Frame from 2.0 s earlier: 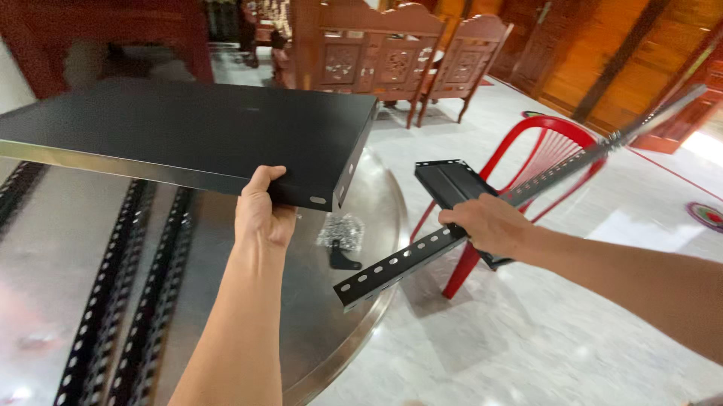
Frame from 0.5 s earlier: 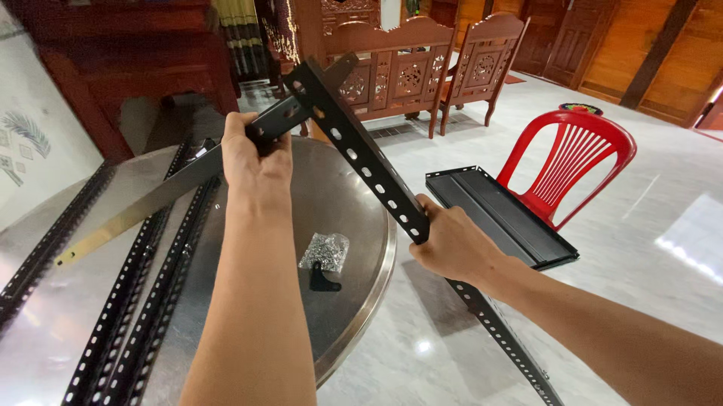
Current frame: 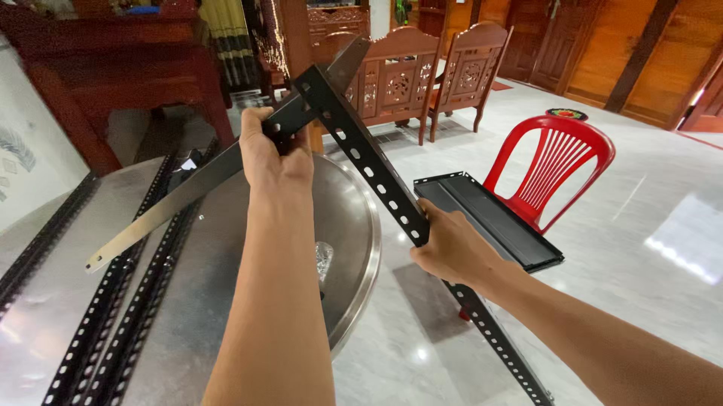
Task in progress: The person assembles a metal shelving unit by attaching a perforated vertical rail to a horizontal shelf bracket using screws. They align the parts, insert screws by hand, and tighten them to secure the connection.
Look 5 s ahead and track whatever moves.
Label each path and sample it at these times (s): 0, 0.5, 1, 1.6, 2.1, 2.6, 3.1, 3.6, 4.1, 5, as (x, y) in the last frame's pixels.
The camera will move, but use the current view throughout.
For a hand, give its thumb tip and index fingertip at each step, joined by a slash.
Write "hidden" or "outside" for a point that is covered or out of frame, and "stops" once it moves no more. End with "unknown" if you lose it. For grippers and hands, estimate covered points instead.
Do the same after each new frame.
black metal shelf panel: (226, 165) (281, 135) (254, 163) (221, 178) (210, 183) (201, 181) (203, 185) (199, 191) (187, 190) (135, 208)
black perforated angle rail: (435, 253) (482, 243) (461, 249) (438, 258) (425, 262) (423, 263) (420, 263) (416, 269) (408, 273) (366, 301)
left hand: (264, 104)/(267, 109) (305, 77)/(307, 87) (279, 102)/(283, 111) (253, 117)/(255, 126) (241, 123)/(244, 131) (237, 124)/(237, 139) (236, 131)/(239, 140) (231, 135)/(233, 143) (223, 145)/(223, 154) (194, 194)/(198, 199)
right hand: (416, 248)/(415, 237) (463, 250)/(460, 221) (438, 261)/(442, 242) (418, 267)/(422, 253) (405, 270)/(411, 259) (403, 272)/(411, 262) (399, 272)/(406, 264) (398, 277)/(402, 266) (390, 279)/(393, 267) (344, 308)/(350, 283)

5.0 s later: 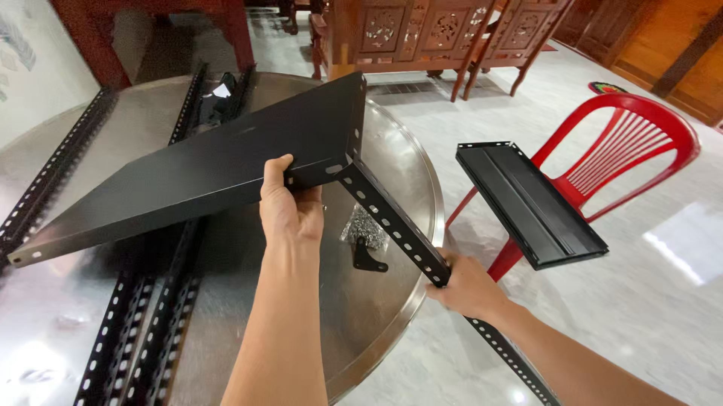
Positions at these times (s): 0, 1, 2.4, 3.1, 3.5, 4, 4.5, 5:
black metal shelf panel: (220, 164) (251, 182) (251, 128) (236, 121) (255, 118) (246, 122) (257, 119) (248, 119)
black perforated angle rail: (450, 284) (432, 253) (417, 237) (387, 237) (366, 228) (350, 223) (360, 222) (353, 224)
left hand: (287, 154)/(287, 159) (284, 212)/(290, 211) (286, 112)/(311, 114) (259, 127)/(300, 119) (241, 140)/(270, 142) (237, 146)/(265, 151) (250, 147)/(275, 151) (243, 154)/(267, 159)
right hand: (428, 289)/(429, 261) (417, 254)/(418, 232) (390, 232)/(399, 229) (363, 248)/(370, 239) (358, 219)/(359, 217) (371, 211)/(374, 206) (368, 219)/(372, 218) (337, 222)/(353, 214)

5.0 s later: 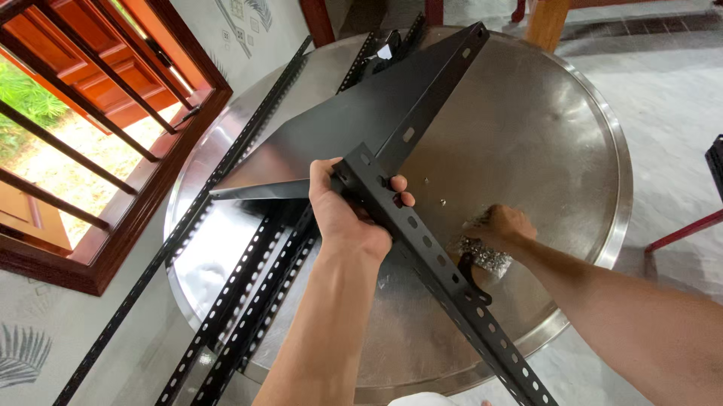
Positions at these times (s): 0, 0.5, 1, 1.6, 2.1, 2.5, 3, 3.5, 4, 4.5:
black metal shelf panel: (350, 118) (354, 122) (356, 120) (355, 119) (353, 116) (349, 120) (329, 122) (328, 121) (309, 125) (303, 129)
black perforated angle rail: (447, 280) (446, 279) (439, 272) (442, 272) (436, 267) (435, 268) (428, 274) (433, 272) (456, 278) (461, 274)
clear plastic bag of screws: (486, 250) (479, 209) (482, 204) (498, 213) (507, 200) (498, 218) stops
left hand: (337, 159)/(362, 169) (338, 160)/(366, 169) (339, 159)/(366, 173) (339, 160)/(366, 172) (338, 158)/(364, 171) (337, 158)/(367, 167) (331, 153)/(366, 162) (332, 145)/(382, 153) (333, 121)/(394, 120) (332, 117)/(392, 105)
right hand: (461, 232)/(487, 226) (492, 199)/(494, 185) (494, 187)/(494, 185) (494, 210)/(506, 207) (510, 192)/(512, 191) (462, 227)/(466, 216) (458, 237)/(453, 237) (457, 188)/(449, 195) (461, 175)/(457, 188) (465, 166)/(466, 172)

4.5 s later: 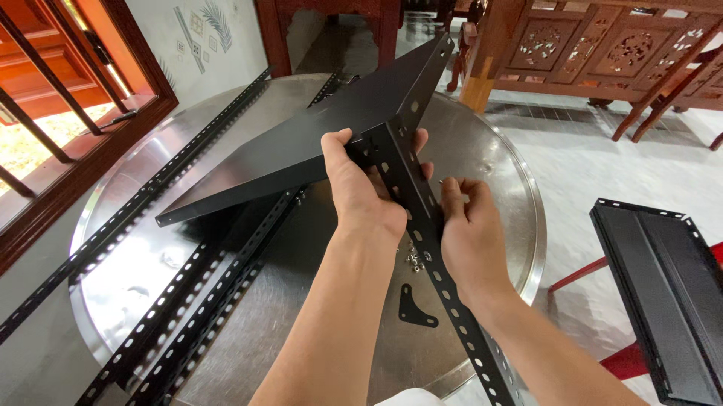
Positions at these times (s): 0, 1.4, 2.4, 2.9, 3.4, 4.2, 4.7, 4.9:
black perforated angle rail: (447, 271) (433, 278) (429, 290) stops
left hand: (345, 128)/(396, 125) (332, 125)/(364, 137) (332, 137)/(346, 154) (330, 145)/(343, 150) (331, 147)/(341, 155) (331, 150)/(344, 159) stops
right hand: (449, 182)/(445, 190) (378, 140)/(395, 137) (381, 162)/(381, 151) (376, 164)/(378, 151) (378, 163)/(376, 153) (387, 156)/(382, 144) (379, 173)/(378, 161) (376, 171)/(376, 158)

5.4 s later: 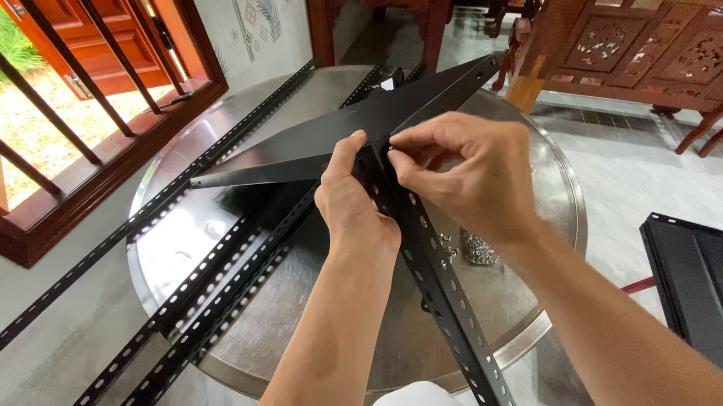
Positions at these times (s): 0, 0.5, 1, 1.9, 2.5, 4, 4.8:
small silver screw: (391, 147) (392, 151) (390, 149) (387, 158) (389, 151) (426, 172) hidden
left hand: (355, 134)/(367, 143) (354, 134)/(365, 143) (352, 135)/(365, 145) (355, 136)/(364, 146) (353, 137)/(364, 147) (350, 138)/(365, 153) (342, 148)/(359, 162)
right hand: (399, 155)/(398, 141) (399, 158)/(395, 147) (397, 159)/(396, 142) (400, 163)/(393, 151) (394, 158)/(394, 136) (436, 166)/(423, 178) (391, 172)/(402, 196)

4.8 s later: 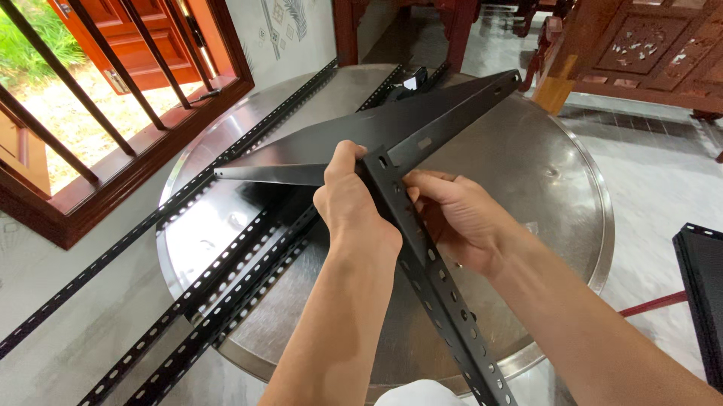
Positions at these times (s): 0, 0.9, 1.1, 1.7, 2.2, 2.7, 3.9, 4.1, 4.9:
black metal shelf panel: (367, 132) (375, 126) (373, 123) (379, 129) (379, 131) (383, 130) (387, 137) (393, 136) (391, 127)
black perforated angle rail: (437, 284) (439, 280) (437, 278) (436, 282) (442, 287) (450, 291) (464, 296) (472, 295) (468, 279)
left hand: (358, 144)/(374, 159) (360, 142)/(370, 152) (356, 139)/(368, 151) (359, 151)/(371, 161) (361, 157)/(376, 169) (369, 155)/(375, 165) (406, 172)/(413, 188) (410, 176)/(429, 186) (402, 164)/(411, 184)
right hand: (405, 170)/(415, 194) (401, 172)/(385, 183) (404, 173)/(387, 180) (404, 170)/(388, 187) (403, 174)/(390, 185) (415, 178)/(396, 191) (419, 174)/(420, 206) (453, 174)/(436, 203) (459, 249)/(455, 245)

